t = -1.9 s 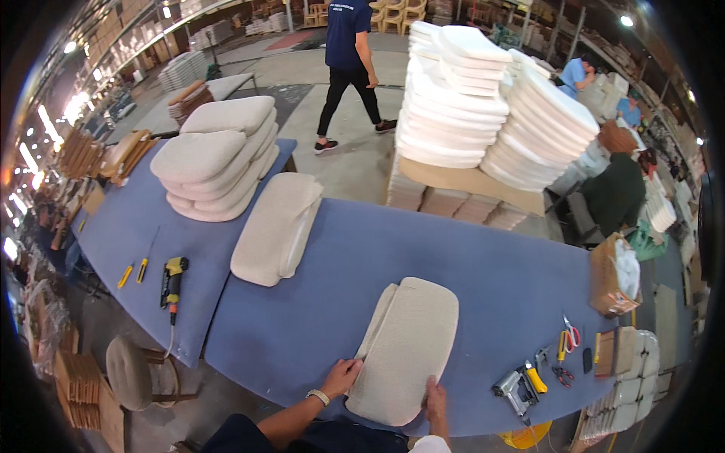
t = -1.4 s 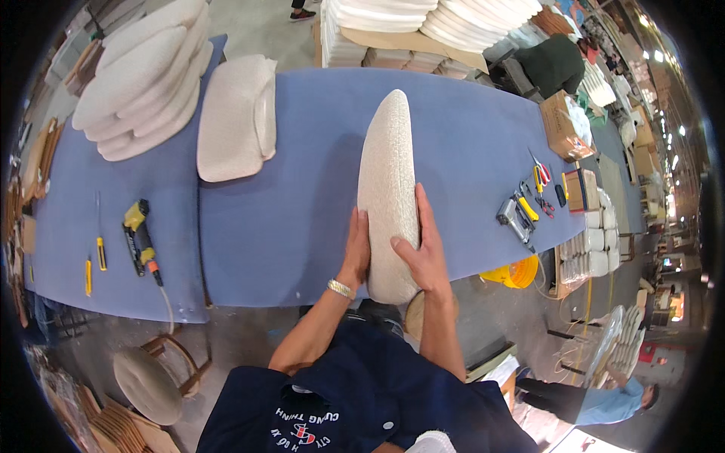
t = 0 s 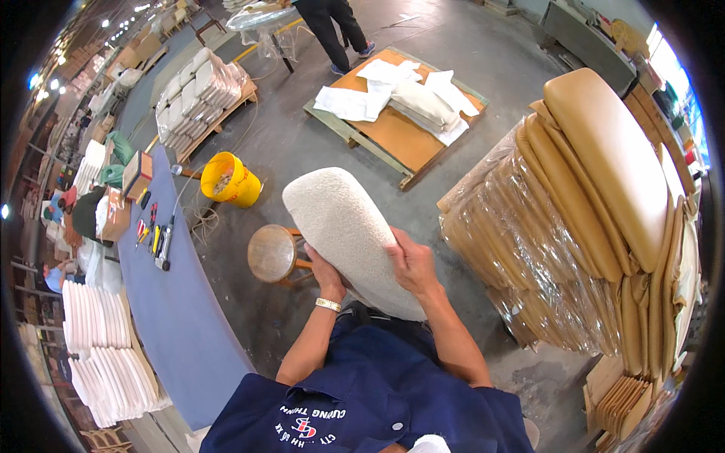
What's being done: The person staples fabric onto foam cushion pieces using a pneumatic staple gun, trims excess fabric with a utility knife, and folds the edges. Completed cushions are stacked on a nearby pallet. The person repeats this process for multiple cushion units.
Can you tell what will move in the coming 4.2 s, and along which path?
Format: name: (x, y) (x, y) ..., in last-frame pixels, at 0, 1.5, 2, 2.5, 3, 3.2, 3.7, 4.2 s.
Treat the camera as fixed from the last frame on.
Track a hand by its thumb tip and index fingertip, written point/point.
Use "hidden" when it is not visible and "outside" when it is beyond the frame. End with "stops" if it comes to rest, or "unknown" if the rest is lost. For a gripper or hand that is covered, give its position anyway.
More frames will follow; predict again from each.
beige upholstered cushion: (353, 240) (358, 154) (403, 141) (403, 149) (403, 149) (403, 149) (409, 142) (362, 90)
left hand: (305, 246)/(323, 240) (308, 112)/(309, 120) (359, 114)/(358, 111) (326, 134)/(328, 134) (304, 151)/(303, 140) (306, 146)/(304, 138) (310, 148)/(308, 143) (312, 152)/(309, 147)
right hand: (383, 250)/(389, 223) (405, 128)/(416, 139) (418, 145)/(433, 151) (353, 175)/(359, 184) (374, 169)/(374, 180) (389, 167)/(387, 179) (402, 144)/(406, 151) (359, 94)/(367, 98)

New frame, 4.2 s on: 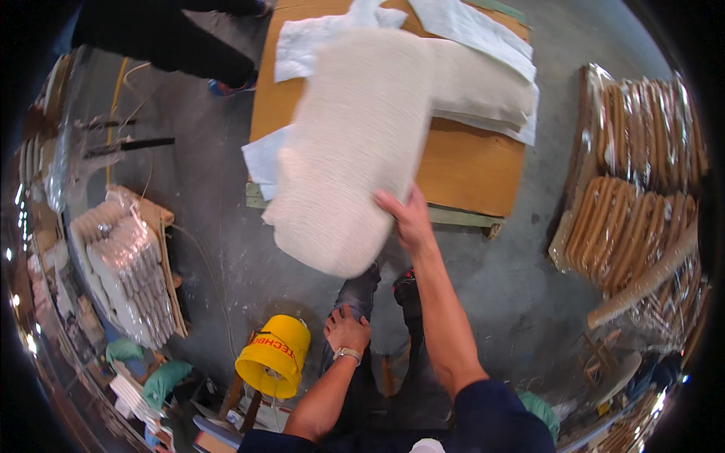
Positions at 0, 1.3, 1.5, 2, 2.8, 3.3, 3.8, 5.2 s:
beige upholstered cushion: (351, 153) (340, 107) stops
left hand: (362, 320)/(345, 307) (464, 206)/(458, 190) (475, 331)/(476, 314) (464, 293)/(457, 281) (591, 333)/(588, 329) (552, 383)/(550, 380) (506, 430)/(504, 427) outside
right hand: (376, 196)/(384, 172) (443, 368)/(441, 362) (463, 363)/(464, 356) (483, 374)/(481, 368) (488, 391)/(488, 387) (505, 395)/(503, 391) (495, 361)/(495, 355) (397, 444)/(394, 441)

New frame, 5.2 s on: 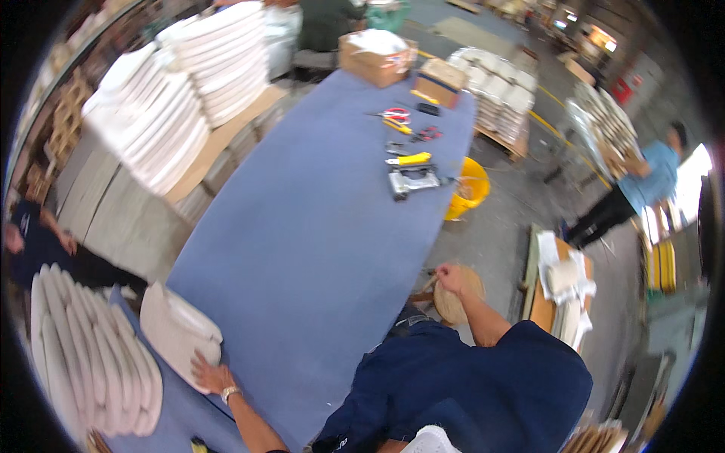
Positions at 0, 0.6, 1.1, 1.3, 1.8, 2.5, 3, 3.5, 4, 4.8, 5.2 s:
beige cushion with loose fabric edges: (180, 334) (286, 261) (256, 215) (299, 185) (332, 239) (356, 318) (346, 288) (347, 165) (368, 215) (378, 218) (381, 215)
silver pneumatic staple gun: (412, 181) (399, 173) (394, 161) stops
left hand: (219, 371)/(194, 351) (268, 340)/(232, 327) (219, 270)/(216, 270) (307, 241)/(277, 231) (331, 252)/(305, 235) (391, 355)/(357, 357) (370, 326)/(331, 323) (366, 204)/(313, 196) (337, 175)/(306, 189) (323, 181)/(320, 190) (328, 178)/(321, 183)
right hand: (438, 278)/(436, 274) (406, 197)/(403, 181) (392, 184)/(395, 169) (393, 180)/(396, 165) (404, 229)/(402, 220) (339, 258)/(338, 264) (339, 182)/(332, 196) (347, 139)/(331, 148) (345, 201)/(338, 217) (335, 179)/(327, 173) (326, 167)/(326, 171)

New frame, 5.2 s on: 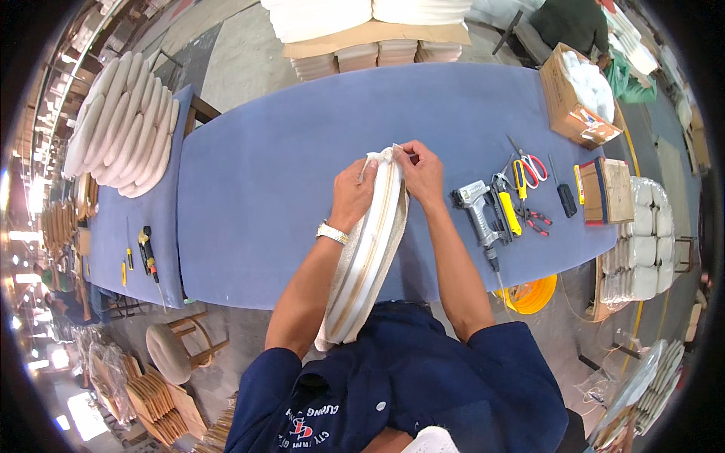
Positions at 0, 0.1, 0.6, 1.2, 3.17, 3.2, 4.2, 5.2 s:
beige cushion with loose fabric edges: (366, 249) (361, 250) (348, 246) (396, 250) (338, 211) (341, 211) (338, 195) (345, 204)
left hand: (378, 163)/(376, 160) (380, 165)/(375, 157) (367, 169)/(364, 159) (404, 165)/(399, 160) (324, 146)/(349, 146) (330, 145)/(354, 145) (345, 152)/(353, 141) (360, 162)/(359, 138)
right hand: (396, 150)/(397, 153) (390, 148)/(390, 149) (379, 142)/(378, 146) (419, 145)/(417, 152) (358, 143)/(358, 149) (358, 143)/(358, 149) (357, 152)/(358, 164) (487, 223)/(495, 187)

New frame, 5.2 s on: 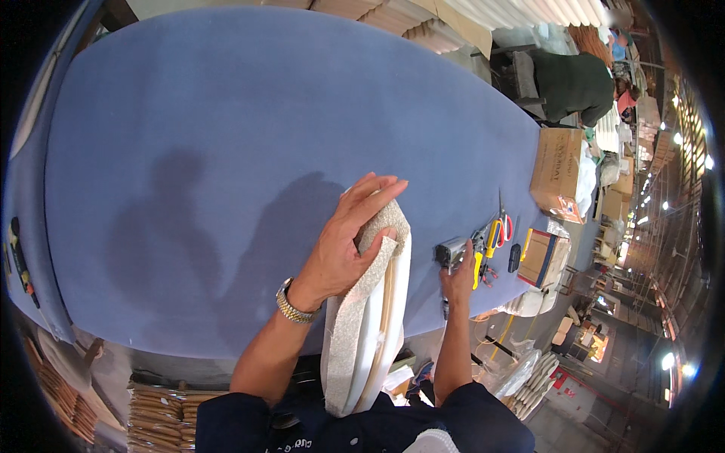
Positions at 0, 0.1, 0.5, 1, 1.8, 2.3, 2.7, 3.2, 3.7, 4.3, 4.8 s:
silver pneumatic staple gun: (452, 258) (457, 257) (475, 289) (452, 267) (448, 270) (445, 260) (442, 270) (444, 263) (446, 263) (446, 268) (441, 267)
left hand: (397, 234)/(401, 185) (397, 235)/(403, 187) (391, 240)/(403, 185) (374, 248)/(402, 184) (413, 179)/(397, 215) (408, 174)/(390, 209) (405, 184)/(381, 214) (410, 176)/(393, 211) (414, 169)/(396, 210) (392, 151)/(383, 200) (373, 198)/(355, 159)
right hand: (447, 269)/(470, 239) (450, 269)/(472, 236) (460, 290)/(465, 242) (450, 298)/(424, 228) (448, 290)/(416, 229) (450, 286)/(409, 218) (443, 269)/(413, 234) (443, 295)/(409, 215) (446, 287)/(418, 218) (437, 291)/(444, 225) (416, 266)/(430, 234)

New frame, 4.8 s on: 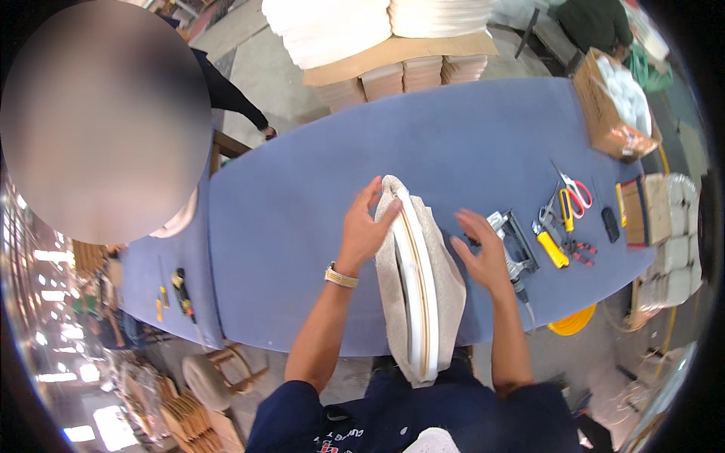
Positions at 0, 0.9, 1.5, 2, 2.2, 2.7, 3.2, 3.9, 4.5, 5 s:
beige cushion with loose fabric edges: (419, 283) (422, 284) (418, 280) (460, 278) (454, 281) (447, 288) (433, 293) (421, 290) stops
left hand: (392, 198)/(383, 183) (395, 195)/(390, 176) (412, 185)/(402, 169) (452, 190)/(444, 174) (455, 192)/(451, 177) (474, 197)/(465, 186) (484, 214)/(473, 189) (476, 217)/(468, 202) (467, 231)/(468, 214) (469, 231)/(467, 218)
right hand: (455, 243)/(459, 215) (404, 180)/(409, 179) (421, 179)/(415, 164) (459, 176)/(453, 172) (464, 175)/(458, 173) (479, 186)/(472, 180) (488, 210)/(485, 200) (484, 211)/(480, 204) (479, 226)/(479, 220) (556, 208)/(566, 200)

